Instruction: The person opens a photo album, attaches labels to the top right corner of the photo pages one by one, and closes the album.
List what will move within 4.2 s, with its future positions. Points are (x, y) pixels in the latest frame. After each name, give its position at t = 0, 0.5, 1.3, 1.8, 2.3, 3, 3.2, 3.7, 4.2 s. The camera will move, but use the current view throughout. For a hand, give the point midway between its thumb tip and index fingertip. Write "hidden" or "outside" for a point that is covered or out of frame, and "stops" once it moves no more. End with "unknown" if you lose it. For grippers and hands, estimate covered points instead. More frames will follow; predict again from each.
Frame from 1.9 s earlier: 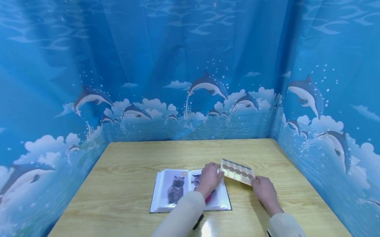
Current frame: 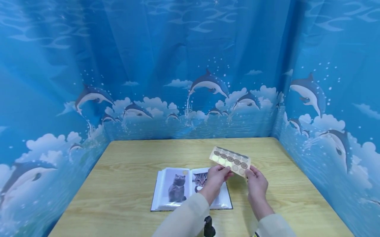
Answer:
sheet of round stickers: (230, 161) (229, 163) (223, 163) stops
left hand: (231, 168) (230, 170) (227, 170) (227, 172) stops
right hand: (248, 168) (248, 169) (230, 172) (229, 173) stops

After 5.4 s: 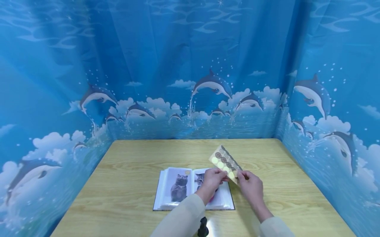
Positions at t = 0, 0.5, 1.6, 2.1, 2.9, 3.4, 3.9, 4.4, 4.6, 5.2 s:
sheet of round stickers: (226, 164) (230, 174) (250, 186) stops
round brown sticker: hidden hidden (239, 171) (234, 171) (223, 170) (219, 169) (216, 169) (214, 171) stops
left hand: (227, 174) (229, 179) (221, 177) (212, 187) (208, 191) stops
right hand: (238, 174) (249, 170) (243, 171) (236, 171) (225, 171) (221, 169) (217, 169) (215, 171) (214, 172) (213, 175)

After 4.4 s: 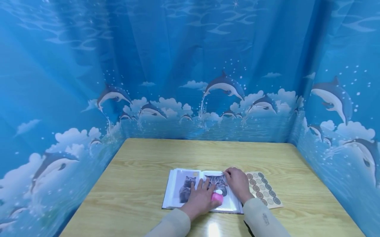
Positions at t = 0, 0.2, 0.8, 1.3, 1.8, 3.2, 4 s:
right hand: (224, 173) (224, 174) (222, 177) (221, 179) (219, 179) (219, 181) (216, 181)

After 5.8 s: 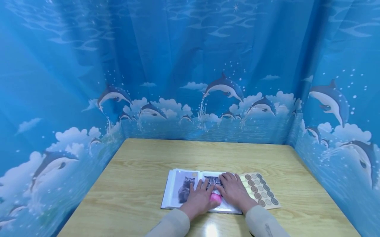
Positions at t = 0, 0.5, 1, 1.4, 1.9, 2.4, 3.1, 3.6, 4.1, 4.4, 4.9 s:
right hand: (217, 181) (216, 181) (217, 182) (219, 183) (221, 184) (227, 183) (229, 183) (229, 185) (228, 186) stops

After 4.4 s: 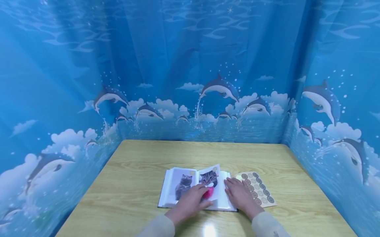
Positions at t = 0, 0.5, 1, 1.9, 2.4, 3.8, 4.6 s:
left hand: (211, 196) (206, 192) (195, 186) (171, 194) (169, 198) (177, 196) (204, 192)

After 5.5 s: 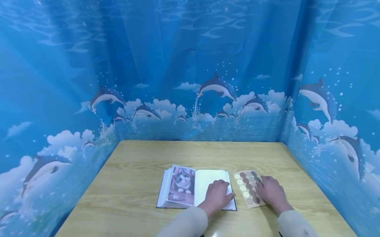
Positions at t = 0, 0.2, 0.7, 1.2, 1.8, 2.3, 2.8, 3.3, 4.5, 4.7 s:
sheet of round stickers: (251, 188) (251, 188) (251, 188) (249, 186) (241, 176) (236, 173) (232, 175) (230, 175) (219, 172) (218, 171)
left hand: (231, 190) (234, 189) (240, 192) (243, 192) (237, 178) (228, 173) (225, 176) (231, 186) (225, 179) (224, 177)
right hand: (260, 180) (262, 181) (262, 183) (258, 183) (246, 174) (242, 171) (239, 171) (238, 170) (236, 171) (230, 174)

